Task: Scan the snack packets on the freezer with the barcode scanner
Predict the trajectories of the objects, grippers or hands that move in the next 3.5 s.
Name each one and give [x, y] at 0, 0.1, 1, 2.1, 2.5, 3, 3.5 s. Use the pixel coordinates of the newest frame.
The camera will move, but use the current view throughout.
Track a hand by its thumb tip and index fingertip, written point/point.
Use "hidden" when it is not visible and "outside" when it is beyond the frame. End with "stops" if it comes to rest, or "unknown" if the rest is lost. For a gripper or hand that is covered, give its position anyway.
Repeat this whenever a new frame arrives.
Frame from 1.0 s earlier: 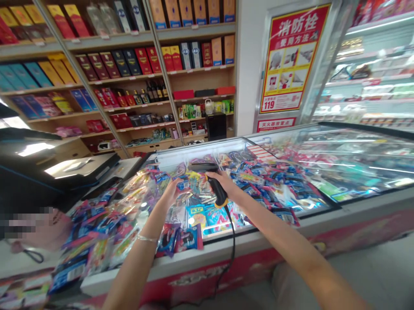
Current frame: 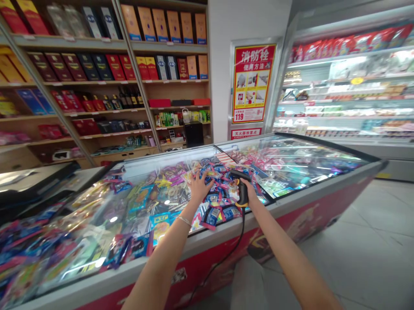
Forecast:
black and yellow barcode scanner: [242, 186] [241, 186] [197, 180] [162, 205] stops
left hand: [214, 181]/[207, 171] [214, 179]/[208, 170] [138, 174]/[133, 165] [133, 199]/[130, 190] [131, 199]/[138, 184] [132, 195]/[140, 187] [133, 197]/[142, 187]
right hand: [240, 179]/[236, 181] [240, 178]/[236, 181] [193, 172]/[191, 177] [155, 196]/[154, 202] [155, 192]/[155, 198] stops

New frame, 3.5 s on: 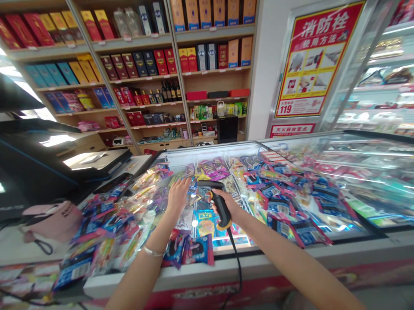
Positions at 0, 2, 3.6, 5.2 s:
black and yellow barcode scanner: [219, 201] [339, 205] [204, 206] [205, 204]
clear yellow snack packet: hidden hidden [163, 182] [173, 185]
left hand: [184, 189]/[191, 180] [265, 194]/[256, 178] [171, 183]/[168, 182] [176, 182]/[169, 173]
right hand: [212, 189]/[210, 195] [334, 191]/[326, 193] [197, 195]/[194, 203] [198, 197]/[197, 200]

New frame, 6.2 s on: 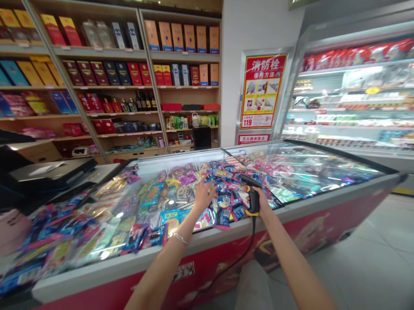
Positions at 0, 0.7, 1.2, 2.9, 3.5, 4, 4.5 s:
black and yellow barcode scanner: [237, 188] [251, 192] [193, 184] [171, 200] [168, 202] [168, 201] [174, 192]
clear yellow snack packet: hidden hidden hidden hidden [139, 187] [139, 186] [148, 180]
left hand: [215, 187]/[214, 181] [209, 181]/[209, 176] [132, 181]/[133, 174] unknown

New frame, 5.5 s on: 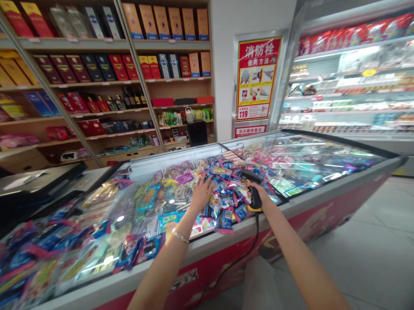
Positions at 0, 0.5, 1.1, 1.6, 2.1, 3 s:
black and yellow barcode scanner: [254, 190] [213, 194] [158, 199] [148, 216] [154, 209] [154, 209]
clear yellow snack packet: hidden hidden hidden hidden [116, 200] [126, 203]
left hand: [212, 185]/[211, 176] [187, 175]/[187, 168] [60, 220]/[58, 213] [74, 235]/[64, 228] [120, 193]/[123, 197] [130, 198]/[131, 199]

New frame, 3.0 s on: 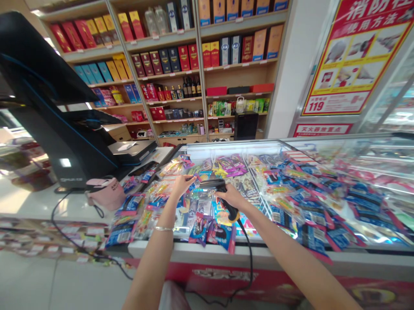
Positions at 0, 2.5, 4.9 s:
black and yellow barcode scanner: [223, 195] [292, 179] [269, 183]
left hand: [196, 177]/[195, 179] [212, 156]/[204, 145] [228, 166]/[225, 160]
right hand: [214, 195]/[217, 201] [283, 172]/[280, 174] [259, 176]/[260, 180]

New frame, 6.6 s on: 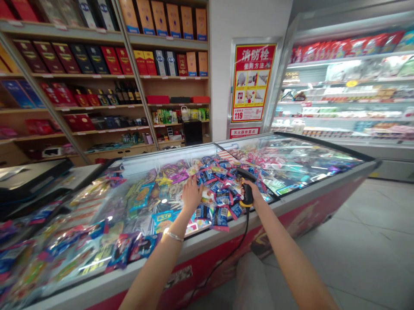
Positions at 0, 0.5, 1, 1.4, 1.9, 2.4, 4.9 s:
black and yellow barcode scanner: [247, 187] [221, 179] [152, 202] [150, 211] [152, 209] [155, 205] [247, 185]
small clear snack packet: hidden hidden hidden hidden [124, 190] [137, 199] hidden
left hand: [202, 183]/[197, 175] [136, 180]/[131, 172] unknown
right hand: [243, 179]/[242, 182] [215, 174]/[216, 176] [144, 199]/[146, 201] [142, 208]/[143, 211] [145, 205]/[145, 209] [148, 201]/[148, 204] [241, 179]/[243, 182]

